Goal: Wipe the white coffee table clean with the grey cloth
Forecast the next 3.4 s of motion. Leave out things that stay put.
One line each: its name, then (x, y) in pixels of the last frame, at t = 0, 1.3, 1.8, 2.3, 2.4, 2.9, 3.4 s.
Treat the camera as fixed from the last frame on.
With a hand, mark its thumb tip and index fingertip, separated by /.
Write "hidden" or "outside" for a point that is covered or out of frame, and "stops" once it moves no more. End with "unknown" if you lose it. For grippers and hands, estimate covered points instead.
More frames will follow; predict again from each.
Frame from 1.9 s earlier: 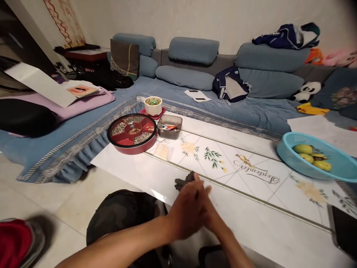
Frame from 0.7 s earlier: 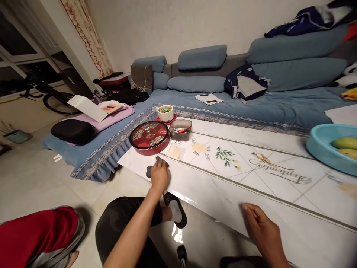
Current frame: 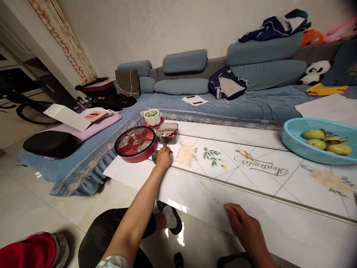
grey cloth: (158, 156) (206, 192) (248, 205) (273, 213) (288, 202) (289, 165) (242, 151)
left hand: (170, 155)/(170, 149) (217, 196)/(225, 189) (269, 226)/(276, 214) (288, 241)/(311, 239) (314, 226)/(327, 220) (315, 172)/(309, 167) (257, 155)/(256, 154)
right hand: (227, 207)/(225, 210) (235, 208)/(236, 222) (298, 259)/outside outside outside (262, 267)/outside outside

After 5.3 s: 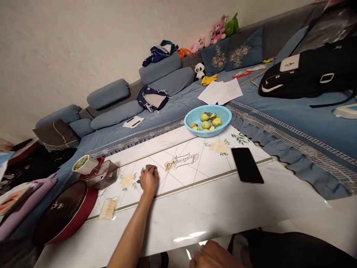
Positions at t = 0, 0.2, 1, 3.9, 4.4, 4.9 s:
grey cloth: (146, 173) (165, 166) (183, 153) (199, 178) (182, 170) (165, 187)
pile of pale food scraps: (172, 162) (177, 161) (193, 173) hidden (189, 186) (190, 188)
left hand: (155, 168)/(158, 166) (172, 165)/(174, 162) (185, 153)/(189, 153) (207, 191)/(205, 188) (193, 169)/(193, 171) (177, 176)/(178, 176)

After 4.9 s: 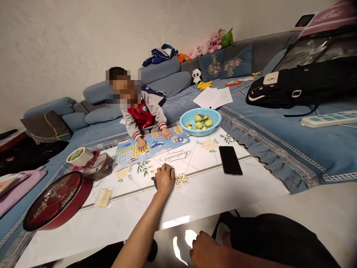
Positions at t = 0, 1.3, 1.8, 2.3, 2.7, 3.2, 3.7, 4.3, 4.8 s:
grey cloth: (160, 178) (104, 232) (59, 240) (65, 255) (120, 209) (147, 199) (163, 181) (172, 185) (175, 182)
pile of pale food scraps: (181, 179) (181, 179) (181, 179) (181, 179) (181, 179) (181, 179) (178, 187) (178, 195) hidden
left hand: (171, 169)/(172, 169) (108, 240)/(113, 228) (66, 241)/(70, 232) (81, 243)/(83, 235) (135, 196)/(136, 188) (162, 187)/(165, 180) (174, 183)/(181, 184) (180, 194)/(184, 197) (192, 200)/(193, 205)

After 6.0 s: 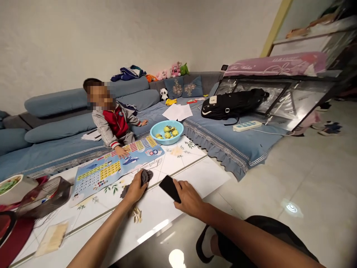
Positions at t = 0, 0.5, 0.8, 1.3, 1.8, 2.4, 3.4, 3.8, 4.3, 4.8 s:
grey cloth: (142, 179) (182, 162) (170, 162) (168, 160) (160, 169) (160, 175) (156, 181) (183, 154) (196, 151) (196, 192)
black smartphone: (171, 188) (171, 194) (173, 194) (174, 194) (175, 193) (181, 195) (196, 190) (193, 192) (200, 198) (210, 162)
left hand: (148, 182)/(146, 170) (185, 166)/(188, 159) (169, 157)/(171, 154) (170, 162)/(168, 153) (163, 154)/(161, 154) (162, 165)/(159, 159) (157, 179)/(162, 177) (185, 156)/(184, 150) (197, 152)/(201, 148) (195, 195)/(199, 186)
right hand: (176, 203)/(174, 181) (184, 206)/(178, 183) (189, 209)/(180, 184) (189, 201)/(179, 185) (190, 207)/(180, 186) (195, 210)/(186, 184) (215, 200)/(205, 188) (207, 201)/(201, 193) (220, 213)/(207, 196) (212, 173)/(214, 166)

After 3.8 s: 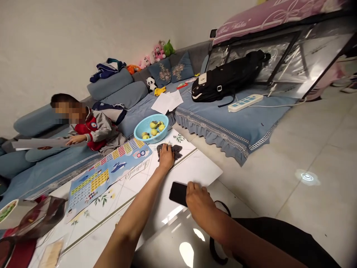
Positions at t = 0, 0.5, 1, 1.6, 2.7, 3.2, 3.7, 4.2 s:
grey cloth: (170, 152) (184, 145) (183, 195) (164, 187) (156, 167) (158, 158) (155, 176) (139, 213)
black smartphone: (181, 194) (184, 203) (196, 158) (193, 159) (196, 161) stops
left hand: (172, 153)/(171, 147) (185, 146)/(189, 142) (181, 198)/(186, 188) (166, 190)/(168, 185) outside unknown
right hand: (195, 204)/(189, 194) (204, 221)/(191, 201) (198, 172)/(200, 163) (196, 172)/(200, 163) (147, 171)/(148, 164) (151, 160)/(154, 154) (148, 180)/(150, 171) (131, 218)/(131, 206)

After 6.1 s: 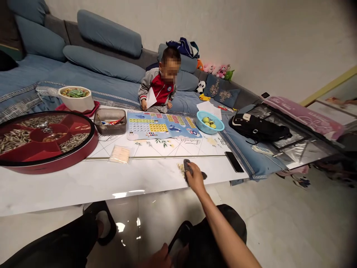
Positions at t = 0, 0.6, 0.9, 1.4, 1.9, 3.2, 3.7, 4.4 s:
grey cloth: (191, 171) (176, 159) (195, 178) (171, 174) (178, 157) (207, 157) (209, 156) (192, 171)
pile of pale food scraps: (182, 169) (165, 166) (165, 166) (161, 163) (159, 158) stops
left hand: (172, 266)/(165, 267) outside (174, 262)/(167, 258) outside outside outside unknown
right hand: (187, 170)/(185, 163) (175, 160)/(173, 153) (188, 173)/(187, 166) (162, 172)/(165, 167) (173, 158)/(171, 153) (200, 154)/(199, 150) (203, 153)/(201, 148) (189, 170)/(187, 163)

